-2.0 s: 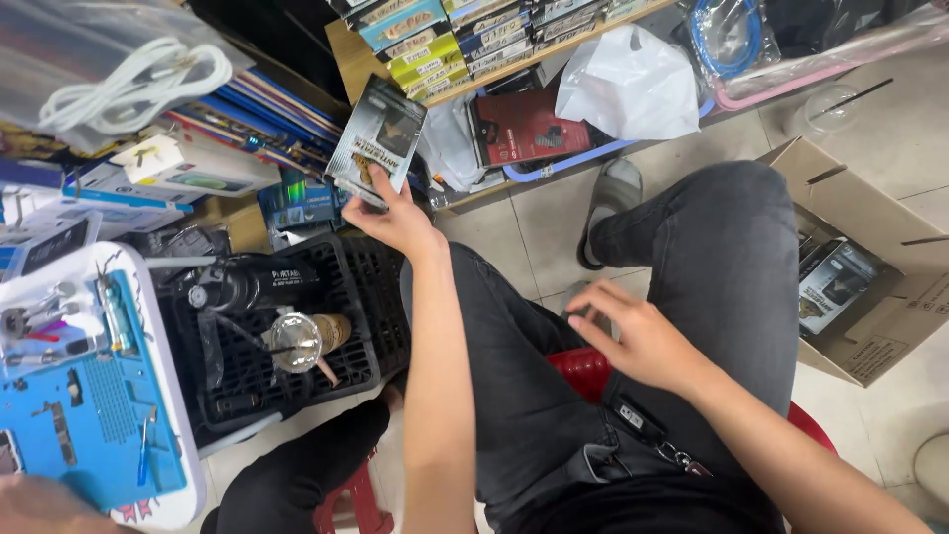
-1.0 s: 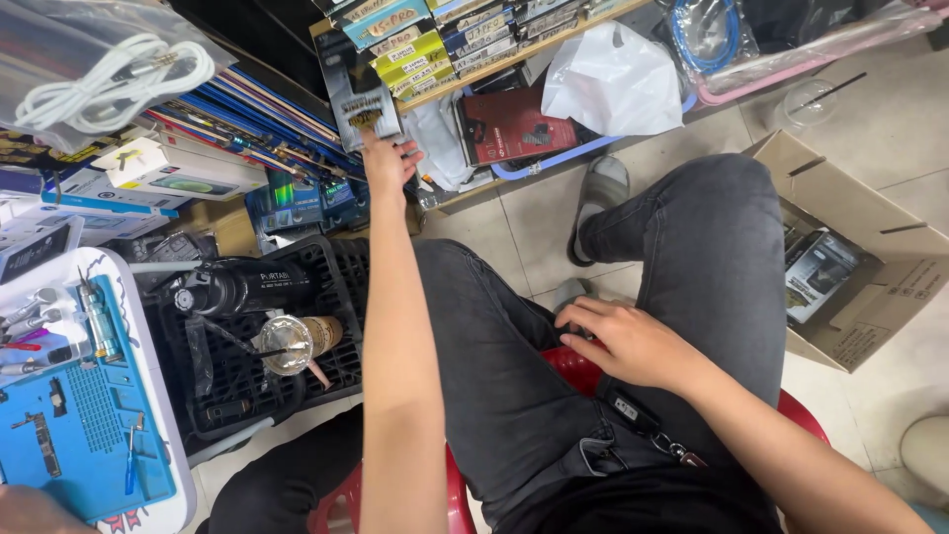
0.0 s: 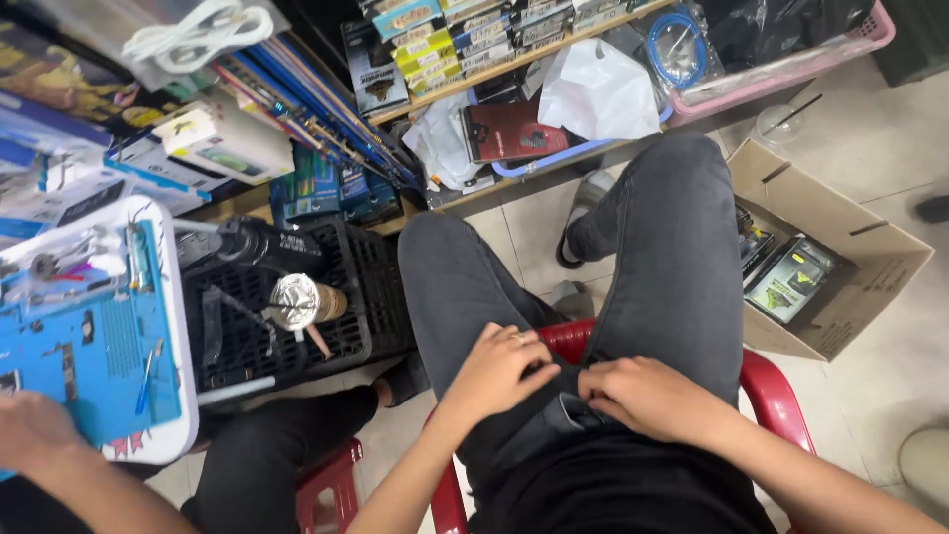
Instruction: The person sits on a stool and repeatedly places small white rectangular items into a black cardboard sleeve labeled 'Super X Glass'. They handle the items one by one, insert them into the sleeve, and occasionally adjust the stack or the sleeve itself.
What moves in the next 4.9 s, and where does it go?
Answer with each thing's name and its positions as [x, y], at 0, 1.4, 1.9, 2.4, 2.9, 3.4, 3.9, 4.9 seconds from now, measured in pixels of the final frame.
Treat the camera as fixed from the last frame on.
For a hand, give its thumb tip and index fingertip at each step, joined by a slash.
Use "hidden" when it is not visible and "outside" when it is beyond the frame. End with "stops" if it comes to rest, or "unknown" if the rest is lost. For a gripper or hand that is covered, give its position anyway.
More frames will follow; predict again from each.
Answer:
Super X Glass box: [790, 279] [790, 279] [790, 279] [790, 279] [790, 279] [792, 283] [800, 279] [606, 123]
left hand: [558, 367]/[543, 371] [566, 349]/[558, 356] [569, 357]/[559, 362] [568, 353]/[564, 347] [500, 231]/[496, 217] [498, 213]/[496, 204] [455, 227]/[455, 220] [530, 180]/[507, 161]
right hand: [592, 405]/[597, 408] [580, 369]/[575, 370] [586, 417]/[591, 427] [606, 445]/[604, 434] [783, 296]/[805, 295] [743, 294]/[814, 317] [785, 289]/[783, 290] [555, 168]/[572, 129]

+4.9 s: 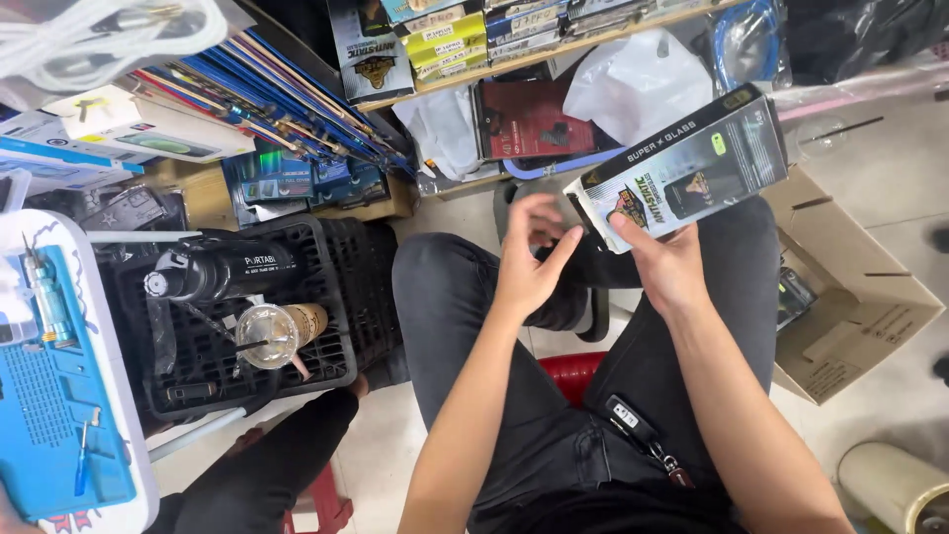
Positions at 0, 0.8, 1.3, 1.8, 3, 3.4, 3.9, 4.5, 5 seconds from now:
Super X Glass box: [679, 166] [696, 169] [663, 207] [772, 173] hidden hidden hidden hidden hidden
stack of white paper sleeves: hidden hidden hidden [583, 190] [564, 237] [552, 239] [575, 227] [582, 229] [584, 223]
left hand: [579, 231]/[551, 200] [586, 216]/[597, 212] [570, 201]/[587, 206] [542, 197]/[539, 194] [564, 205]/[557, 195] [568, 203]/[552, 201] [556, 191]/[543, 186] [595, 208]/[590, 205] [592, 206]/[587, 203]
right hand: [609, 218]/[637, 169] [613, 211]/[647, 174] [591, 223]/[619, 193] [695, 184]/[724, 147] [875, 248]/[881, 247] [557, 178]/[563, 162] [590, 158]/[593, 159] [599, 158]/[591, 166] [596, 148]/[596, 157]

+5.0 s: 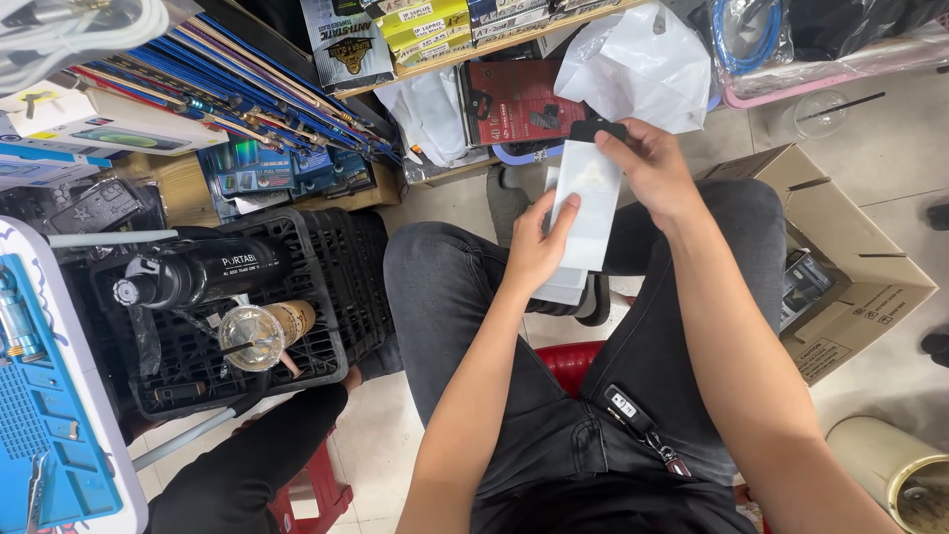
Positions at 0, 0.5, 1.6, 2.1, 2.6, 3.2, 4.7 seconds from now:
stack of white paper sleeves: [578, 215] [575, 221] [553, 218] [563, 221] stops
black screen protector with gold logo: [596, 135] [688, 97] [566, 132] [581, 140] [586, 138] [574, 135] [581, 140]
left hand: [587, 198]/[582, 194] [573, 200]/[575, 189] [550, 192]/[555, 188] [566, 193]/[569, 190] stops
right hand: [590, 136]/[590, 145] [747, 73]/[731, 65] [552, 193]/[524, 177] [605, 125]/[614, 75] [587, 134]/[564, 115] [578, 145]/[557, 123] [602, 122]/[594, 85]

